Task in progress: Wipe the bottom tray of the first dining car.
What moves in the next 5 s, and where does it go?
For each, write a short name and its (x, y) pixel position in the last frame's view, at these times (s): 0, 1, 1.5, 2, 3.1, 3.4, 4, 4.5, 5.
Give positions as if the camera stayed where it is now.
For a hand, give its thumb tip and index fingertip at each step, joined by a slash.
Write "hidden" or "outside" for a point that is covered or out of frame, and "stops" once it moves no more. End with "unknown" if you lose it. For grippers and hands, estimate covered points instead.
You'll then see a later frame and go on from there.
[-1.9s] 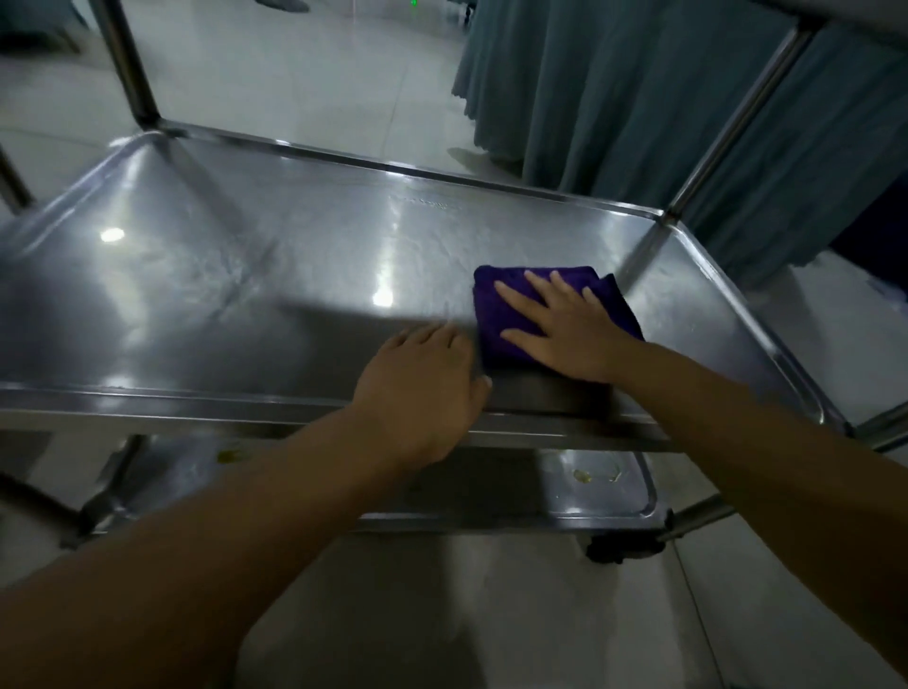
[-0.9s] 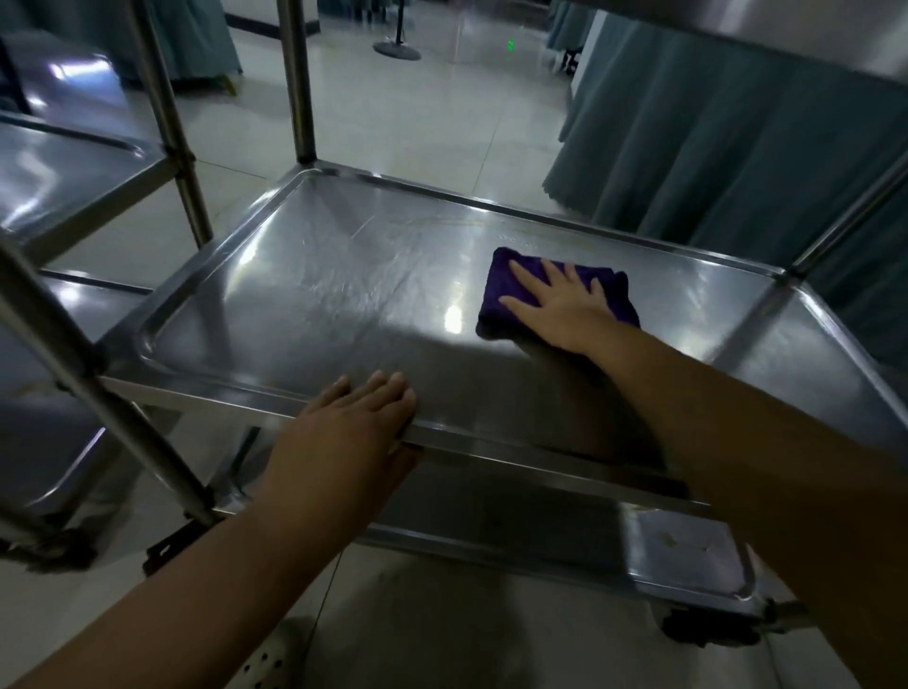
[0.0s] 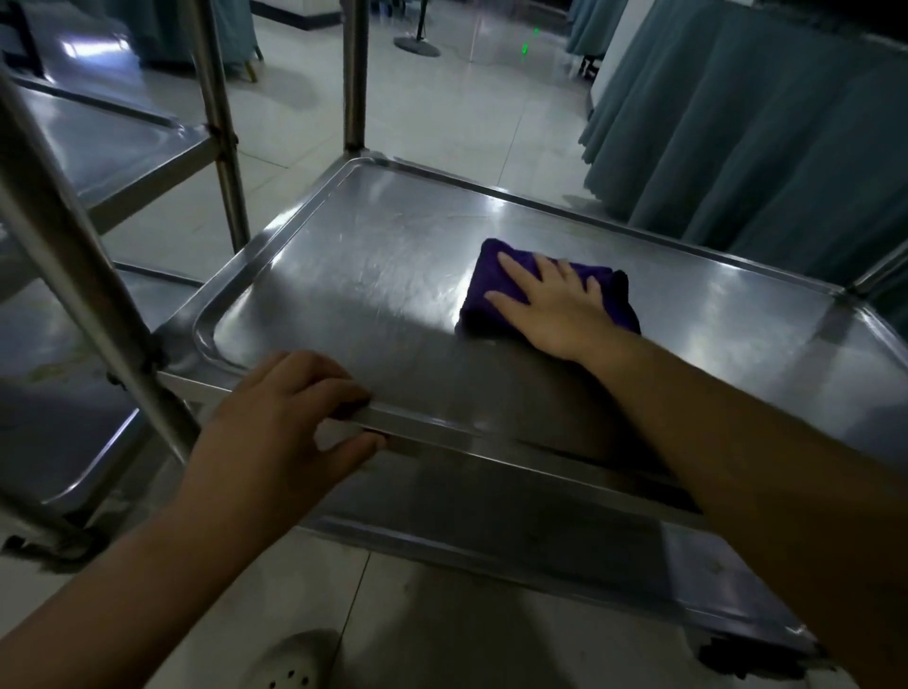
purple cleaning cloth: (548, 293) (442, 241) (371, 327) (367, 217) (290, 303) (308, 356) (757, 488) outside (807, 501)
left hand: (379, 441)/(365, 404) (310, 438)/(311, 394) (307, 444)/(262, 393) (264, 423)/(254, 402) (155, 411)/(127, 417) (88, 391)/(116, 365) (630, 486)/(608, 444) (832, 583)/(743, 424) (766, 571)/(714, 432)
right hand: (491, 294)/(504, 253) (386, 239)/(410, 208) (295, 344)/(313, 275) (304, 215)/(334, 183) (206, 329)/(214, 253) (248, 439)/(190, 335) (691, 559)/(678, 458) outside (736, 549)/(735, 448)

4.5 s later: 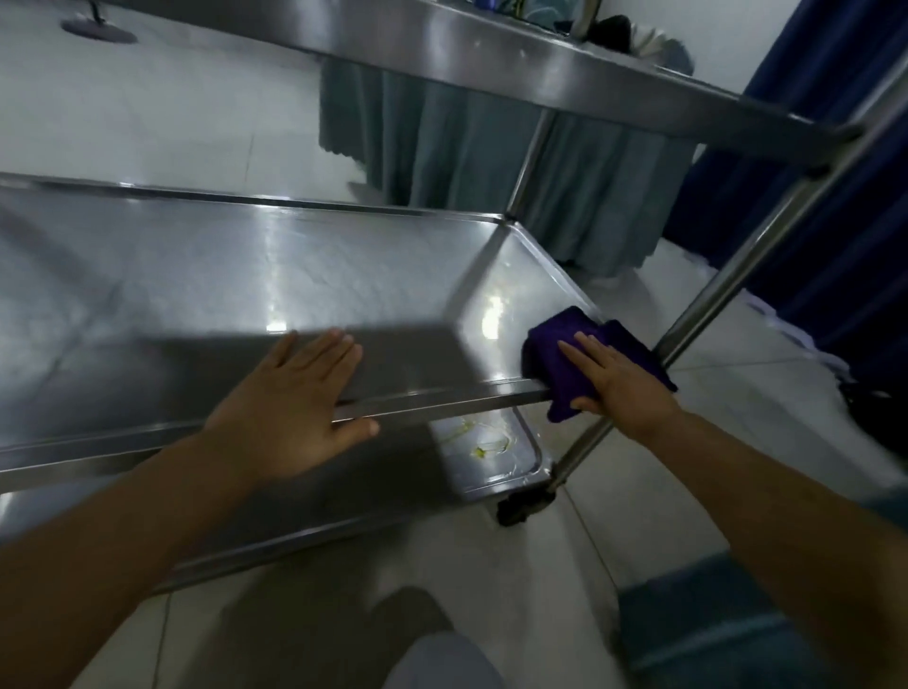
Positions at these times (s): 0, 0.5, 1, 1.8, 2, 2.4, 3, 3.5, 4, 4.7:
purple cleaning cloth: (592, 362) (426, 373) (573, 327) (537, 280) (575, 316) (540, 376) (574, 380) (55, 409) (233, 304) (558, 350)
left hand: (373, 420)/(363, 335) (384, 434)/(363, 348) (368, 430)/(352, 338) (367, 428)/(356, 330) (368, 431)/(359, 333) (373, 435)/(359, 339) (148, 583)/(160, 455) outside (33, 448)/outside (504, 367)/(499, 342)
right hand: (565, 400)/(564, 333) (385, 428)/(376, 355) (529, 322)/(545, 298) (495, 283)/(508, 261) (544, 312)/(554, 289) (497, 398)/(497, 352) (540, 417)/(545, 374) outside (153, 320)/(169, 278) (570, 350)/(564, 325)

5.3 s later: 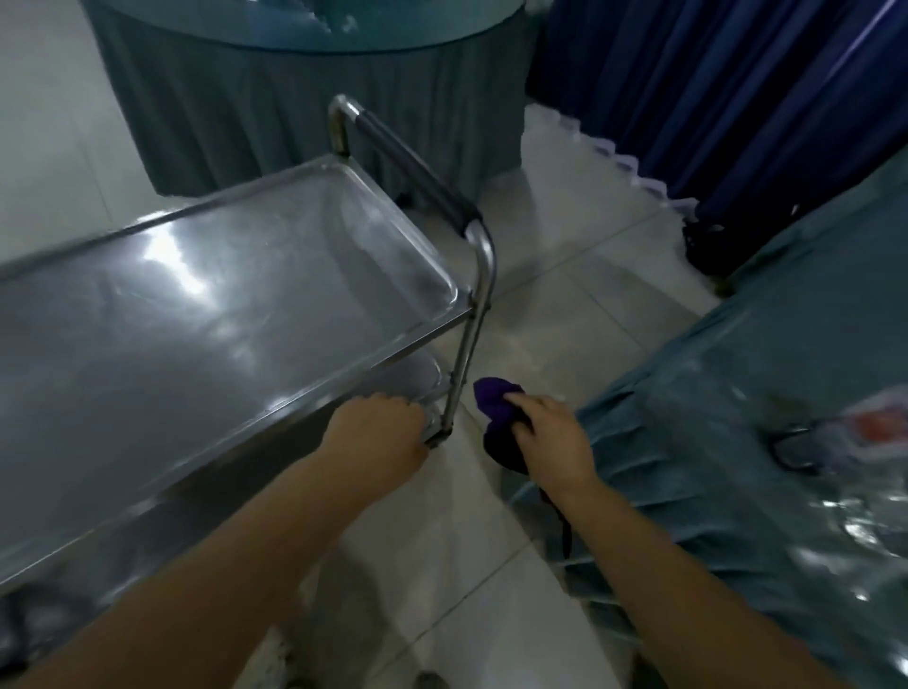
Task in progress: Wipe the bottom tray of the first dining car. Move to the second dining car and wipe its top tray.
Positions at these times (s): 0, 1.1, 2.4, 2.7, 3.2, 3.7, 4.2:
purple cleaning cloth: (508, 419) (542, 156) (432, 39) outside outside (94, 26) outside
left hand: (425, 427)/(414, 414) (403, 129)/(394, 125) (369, 48)/(353, 57) (295, 31)/(278, 41) (188, 41)/(174, 58) (145, 75)/(153, 91) outside
right hand: (518, 423)/(507, 393) (542, 147)/(534, 129) (427, 30)/(409, 26) outside outside (82, 17)/(59, 28) outside

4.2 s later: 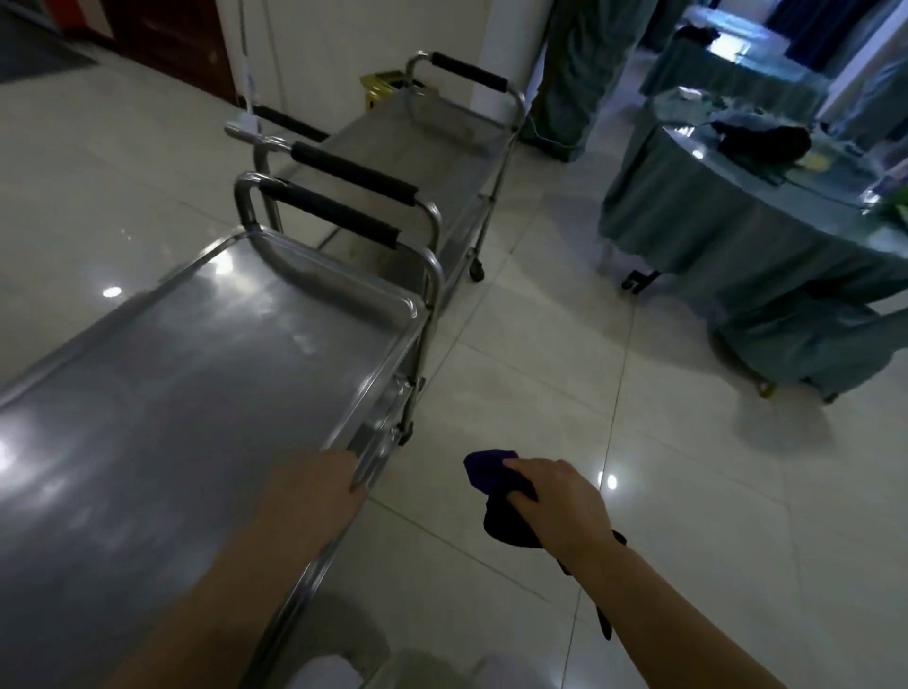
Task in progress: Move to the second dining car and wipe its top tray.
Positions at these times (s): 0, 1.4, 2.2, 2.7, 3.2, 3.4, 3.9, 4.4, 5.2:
purple cleaning cloth: (508, 494) (389, 403) (370, 413) (333, 377) (322, 412) (306, 398) (315, 437) (310, 482) (280, 531)
left hand: (364, 472)/(353, 458) (329, 488)/(280, 489) (319, 493)/(279, 498) (320, 495)/(282, 498) (324, 494)/(286, 496) (325, 495)/(285, 494) (302, 540)/(259, 553) (256, 650)/(231, 664) (250, 654)/(230, 659)
right hand: (512, 483)/(501, 450) (383, 416)/(379, 405) (362, 435)/(340, 423) (318, 397)/(301, 382) (311, 437)/(288, 423) (292, 424)/(273, 406) (305, 464)/(280, 452) (298, 516)/(271, 502) (269, 570)/(238, 555)

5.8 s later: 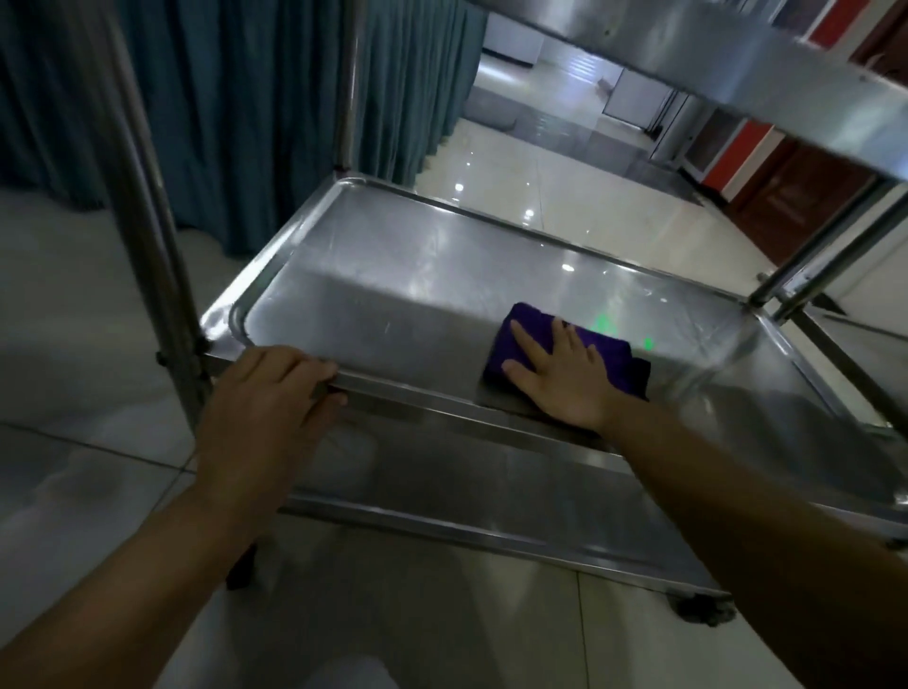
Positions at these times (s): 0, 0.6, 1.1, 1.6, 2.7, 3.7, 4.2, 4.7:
purple cleaning cloth: (565, 358) (546, 305) (473, 289) (420, 328) (359, 243) (343, 355) (636, 422) (851, 490)
left hand: (332, 390)/(321, 369) (345, 385)/(332, 370) (343, 389)/(331, 368) (343, 391)/(334, 369) (337, 393)/(331, 372) (190, 450)/(198, 368) (512, 434)/(502, 407) (611, 413)/(583, 344)
right hand: (506, 361)/(514, 320) (486, 303)/(501, 273) (410, 287)/(427, 256) (348, 340)/(356, 285) (277, 247)/(314, 212) (276, 392)/(256, 316) (579, 475)/(579, 421) (782, 513)/(807, 472)

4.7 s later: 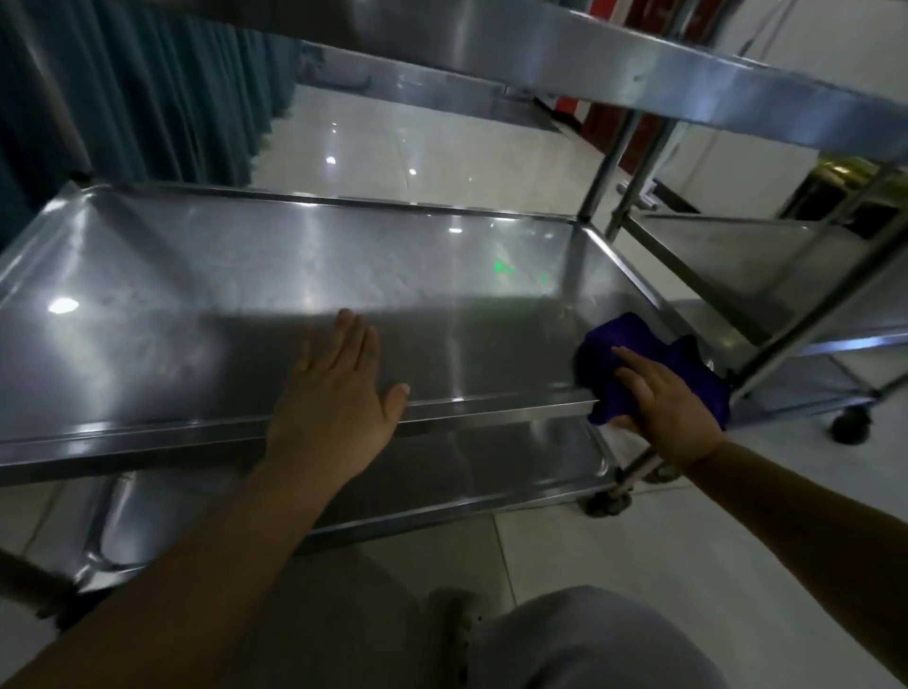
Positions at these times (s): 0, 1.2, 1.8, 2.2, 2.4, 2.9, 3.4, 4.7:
purple cleaning cloth: (650, 375) (504, 341) (646, 319) (449, 296) (418, 292) (583, 282) (295, 258) (430, 300)
left hand: (404, 377)/(370, 312) (381, 370)/(340, 331) (386, 365)/(347, 314) (386, 366)/(352, 312) (388, 367)/(350, 311) (399, 362)/(352, 307) (5, 447)/outside outside
right hand: (604, 414)/(618, 370) (446, 358)/(447, 311) (593, 324)/(606, 290) (387, 314)/(394, 271) (377, 309)/(375, 267) (540, 287)/(563, 260) (230, 264)/(268, 231) (364, 297)/(405, 268)

